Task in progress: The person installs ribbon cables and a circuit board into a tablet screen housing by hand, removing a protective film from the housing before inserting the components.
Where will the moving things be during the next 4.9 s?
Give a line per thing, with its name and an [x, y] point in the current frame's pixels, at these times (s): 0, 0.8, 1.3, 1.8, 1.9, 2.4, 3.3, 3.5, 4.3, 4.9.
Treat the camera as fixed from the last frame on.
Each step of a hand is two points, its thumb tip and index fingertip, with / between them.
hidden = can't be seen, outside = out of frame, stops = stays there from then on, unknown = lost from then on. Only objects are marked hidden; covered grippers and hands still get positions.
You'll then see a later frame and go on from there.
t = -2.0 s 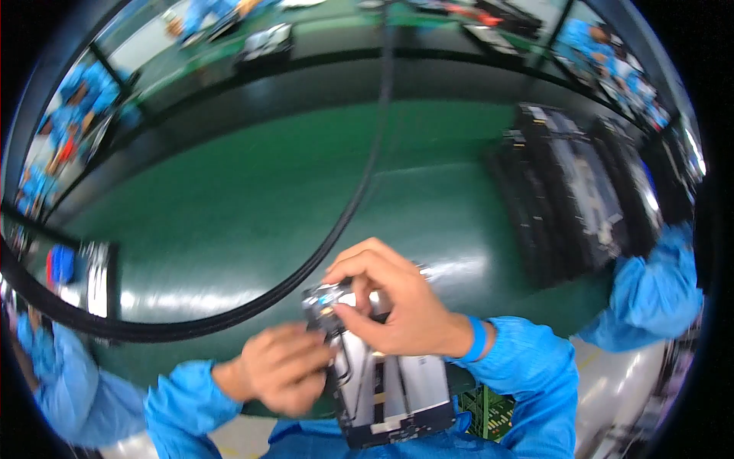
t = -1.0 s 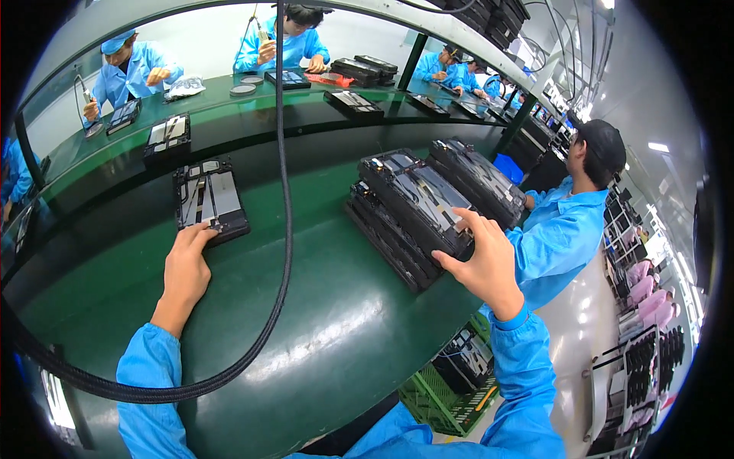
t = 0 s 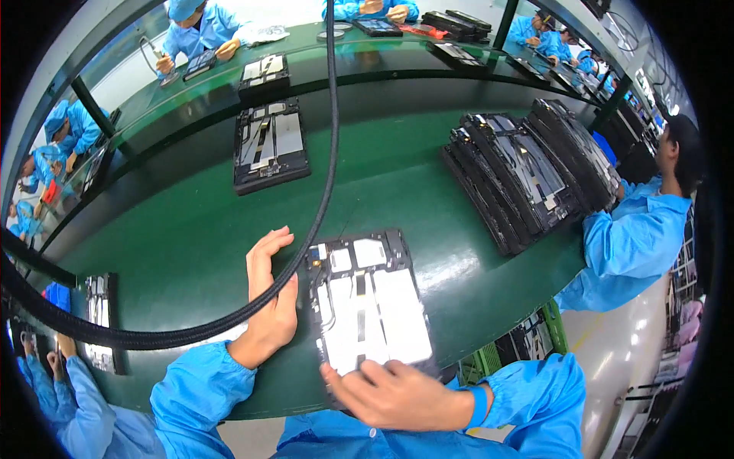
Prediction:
tablet screen housing on black foam tray: [367, 312] [362, 335] [372, 320] [379, 311] [382, 309] [396, 297] [417, 285] [413, 295] [408, 282] [404, 309]
left hand: [287, 271]/[281, 234] [310, 331]/[324, 261] [323, 327]/[337, 258] [326, 320]/[345, 254] [329, 317]/[350, 255] [346, 307]/[368, 233] [372, 315]/[383, 304] [372, 330]/[389, 317] [371, 327]/[389, 315] [345, 299]/[354, 289]
right hand: [360, 396]/[333, 371] [352, 291]/[348, 280] [372, 291]/[360, 280] [365, 284]/[360, 275] [369, 282]/[364, 274] [384, 282]/[387, 274] [412, 284]/[414, 275] [394, 289]/[401, 280] [379, 277]/[385, 275] [391, 287]/[397, 278]

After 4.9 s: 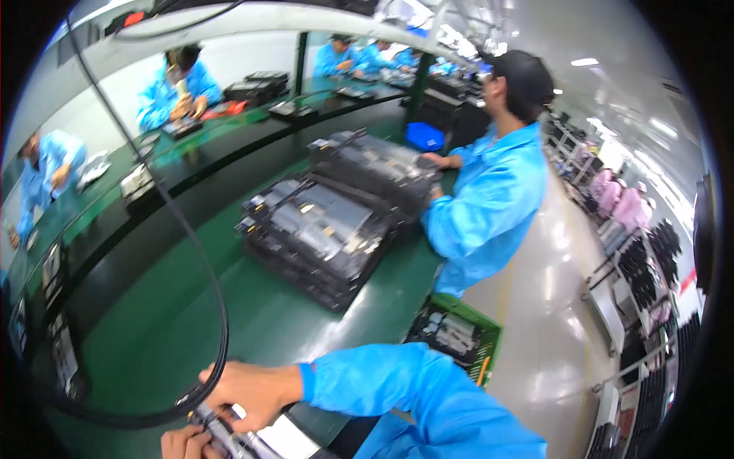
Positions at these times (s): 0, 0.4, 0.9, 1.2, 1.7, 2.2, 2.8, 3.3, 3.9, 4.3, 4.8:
left hand: [207, 447]/[206, 437] [219, 452]/[218, 442] [216, 455]/[212, 443] [220, 456]/[213, 446] outside/[236, 449] outside/[303, 448] [278, 434]/[272, 415] stops
right hand: [239, 423]/[238, 414] [255, 417]/[254, 410] [262, 418]/[259, 411] [261, 421]/[260, 413] [262, 409]/[259, 401] [289, 382]/[289, 374] [296, 386]/[297, 377] [295, 387]/[296, 377] [286, 391]/[287, 381] [243, 391]/[243, 382] [241, 395]/[242, 386]

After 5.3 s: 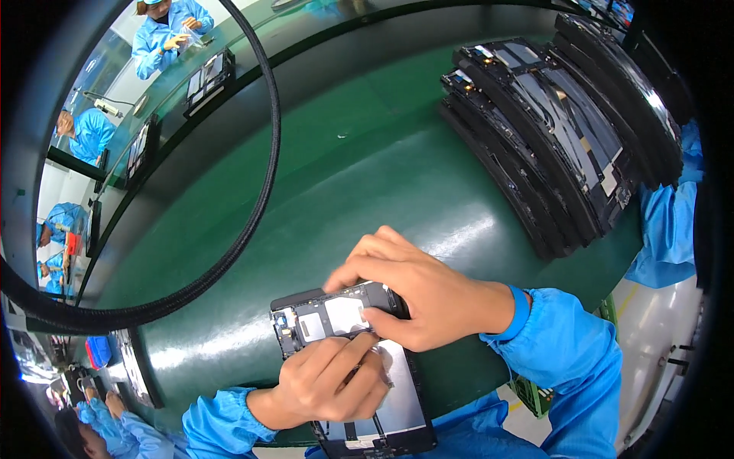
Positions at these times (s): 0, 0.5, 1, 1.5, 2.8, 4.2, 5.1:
tablet screen housing on black foam tray: [353, 369] [351, 367] [354, 369] [357, 371] [352, 374] [368, 289] [367, 294]
left hand: [373, 365]/[368, 356] [376, 367]/[374, 352] [363, 357]/[376, 340] [361, 347]/[373, 336] [306, 373]/[304, 375] [342, 390]/[332, 369] [337, 374]/[324, 360]
right hand: [368, 318]/[344, 296] [399, 329]/[328, 289] [393, 323]/[330, 281] [387, 329]/[330, 273] [362, 377]/[335, 373] [343, 312]/[337, 305] [332, 315]/[332, 306]

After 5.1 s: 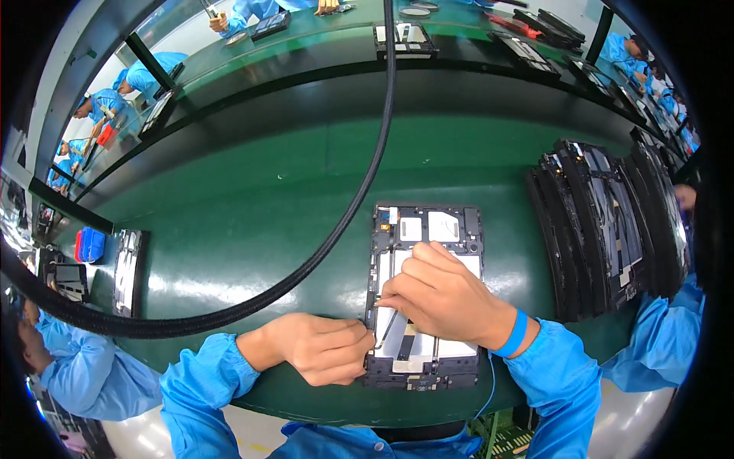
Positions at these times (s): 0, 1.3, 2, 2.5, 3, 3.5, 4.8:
left hand: [363, 361]/[357, 344] [359, 323]/[353, 311] [365, 304]/[349, 296] [364, 277]/[363, 259] [364, 281]/[341, 276] [367, 285]/[348, 276] [404, 367]/[449, 362]
right hand: [386, 304]/[393, 296] [392, 285]/[397, 280] [385, 263]/[389, 257] [396, 244]/[393, 236] [399, 244]/[404, 238] [399, 242]/[404, 236] [577, 283]/[610, 237]

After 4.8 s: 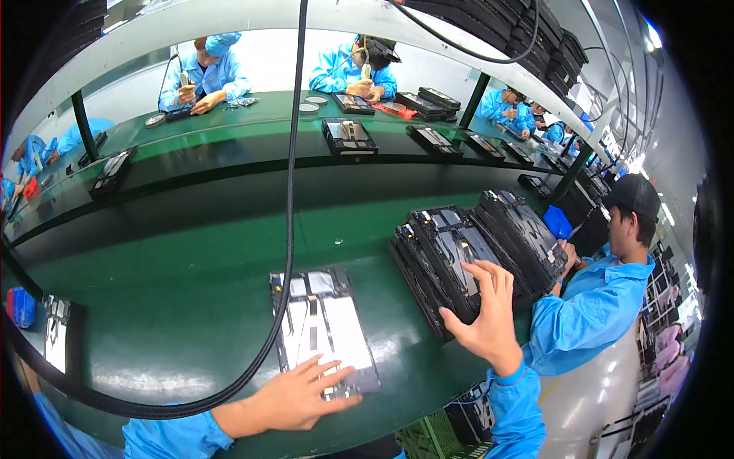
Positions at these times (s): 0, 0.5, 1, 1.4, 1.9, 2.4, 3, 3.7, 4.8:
tablet screen housing on black foam tray: [322, 330] [219, 211] [183, 239] stops
tablet screen housing on black foam tray: [459, 258] [465, 251] [360, 357] [327, 403] [322, 402] [320, 401] [322, 399] [326, 399] [333, 384]
left hand: [323, 409]/[359, 396] [245, 259]/[254, 241] [265, 343]/[261, 311] [276, 380]/[278, 337] [278, 394]/[297, 336] [279, 398]/[300, 338] [278, 397]/[310, 338] [277, 418]/[297, 391] [294, 427]/[287, 420]
right hand: [447, 311]/[464, 270] [484, 304]/[489, 275] [381, 416]/[351, 402] [304, 398]/[284, 389] [311, 362]/[311, 353] [316, 363]/[316, 356] [323, 376]/[323, 367] [331, 384]/[332, 376] [340, 396]/[344, 389]

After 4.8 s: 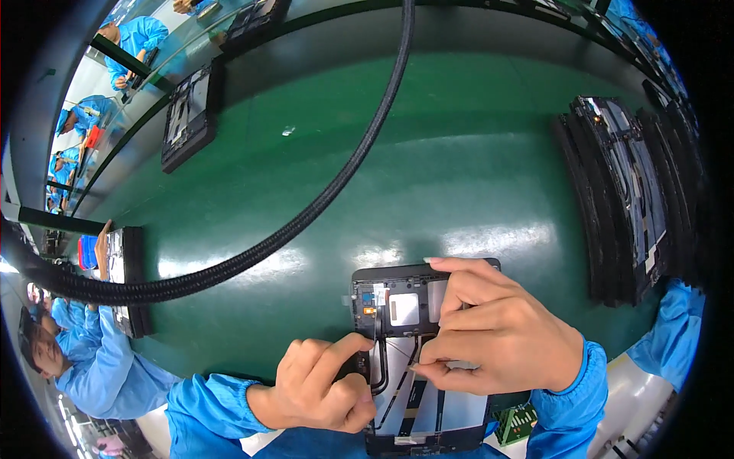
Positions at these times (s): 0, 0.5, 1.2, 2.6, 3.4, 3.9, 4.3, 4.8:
tablet screen housing on black foam tray: [427, 358] [427, 362] [426, 360] [438, 354] [442, 354] stops
left hand: [359, 383]/[348, 383] [380, 387]/[404, 370] [425, 371]/[448, 354] [459, 365]/[462, 348] [462, 359]/[457, 351] [464, 359]/[463, 349] [455, 357]/[465, 339] [452, 357]/[468, 334]
right hand: [432, 368]/[442, 359] [491, 309]/[489, 294] [493, 326]/[496, 313] [453, 279]/[450, 267] [451, 252]/[460, 247] [454, 264]/[454, 260] [515, 257]/[506, 249] [497, 304]/[468, 245]

